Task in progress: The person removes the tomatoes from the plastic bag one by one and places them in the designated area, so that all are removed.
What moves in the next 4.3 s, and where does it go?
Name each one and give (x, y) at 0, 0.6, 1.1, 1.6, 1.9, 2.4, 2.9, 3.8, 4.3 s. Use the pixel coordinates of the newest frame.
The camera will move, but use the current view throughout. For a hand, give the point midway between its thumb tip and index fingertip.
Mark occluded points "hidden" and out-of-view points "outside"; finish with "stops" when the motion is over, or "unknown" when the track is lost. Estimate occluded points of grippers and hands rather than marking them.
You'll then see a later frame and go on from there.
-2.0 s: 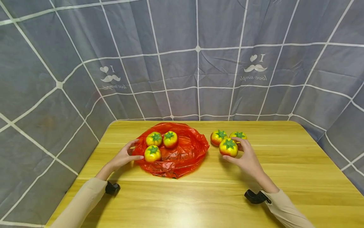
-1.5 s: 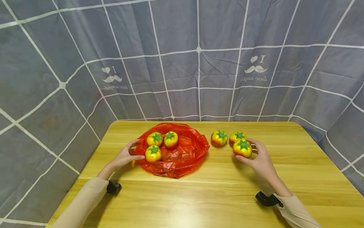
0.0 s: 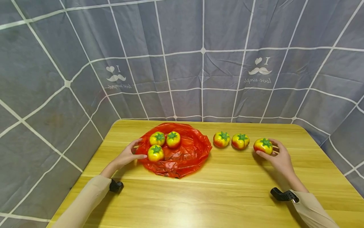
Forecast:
right hand: (263, 145) (260, 143) (259, 144) (259, 143) (259, 143) (263, 142) (265, 139) (247, 137) (231, 138)

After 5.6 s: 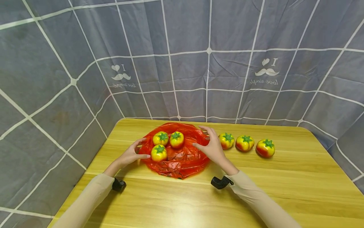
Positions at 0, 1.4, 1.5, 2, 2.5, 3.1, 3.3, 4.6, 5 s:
yellow-red tomato: (177, 140) (177, 140) (177, 140) (176, 139) (176, 139) (176, 140) (177, 140) (187, 139) (194, 140)
right hand: (194, 136) (178, 132) (177, 133) (175, 136) (174, 138) (174, 140) (174, 140) (184, 140) (191, 141)

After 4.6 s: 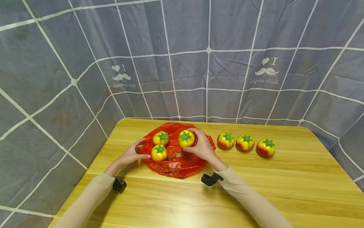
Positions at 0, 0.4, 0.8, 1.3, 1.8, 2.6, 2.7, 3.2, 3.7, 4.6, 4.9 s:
yellow-red tomato: (187, 139) (194, 140) (202, 142) (215, 145) (228, 147) (230, 154) stops
right hand: (184, 140) (191, 141) (199, 142) (212, 145) (226, 147) (229, 154) (229, 154) (230, 155) (231, 155) (230, 149) (226, 147)

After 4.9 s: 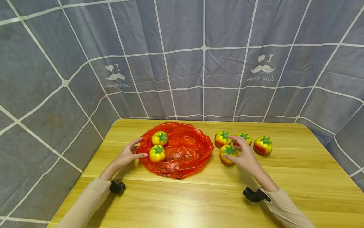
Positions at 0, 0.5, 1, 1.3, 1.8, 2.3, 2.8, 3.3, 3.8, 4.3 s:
right hand: (224, 146) (210, 144) (193, 141) (182, 144) (167, 146) (159, 147) (157, 150) stops

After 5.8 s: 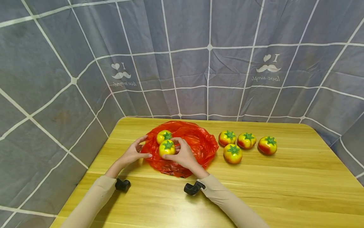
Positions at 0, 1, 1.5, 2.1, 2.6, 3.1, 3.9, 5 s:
yellow-red tomato: (167, 149) (187, 150) (202, 151) (222, 150) (239, 149) (248, 148) (254, 153) (252, 155)
right hand: (165, 148) (184, 150) (199, 151) (220, 150) (237, 148) (248, 148) (253, 152) (251, 154)

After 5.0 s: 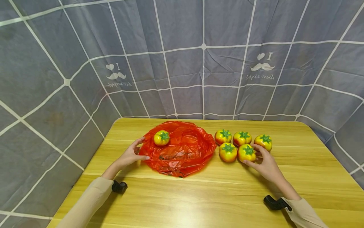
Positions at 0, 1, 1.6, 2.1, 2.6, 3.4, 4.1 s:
right hand: (246, 152) (249, 152) (243, 147) (226, 145) (206, 145) (181, 142) (168, 134)

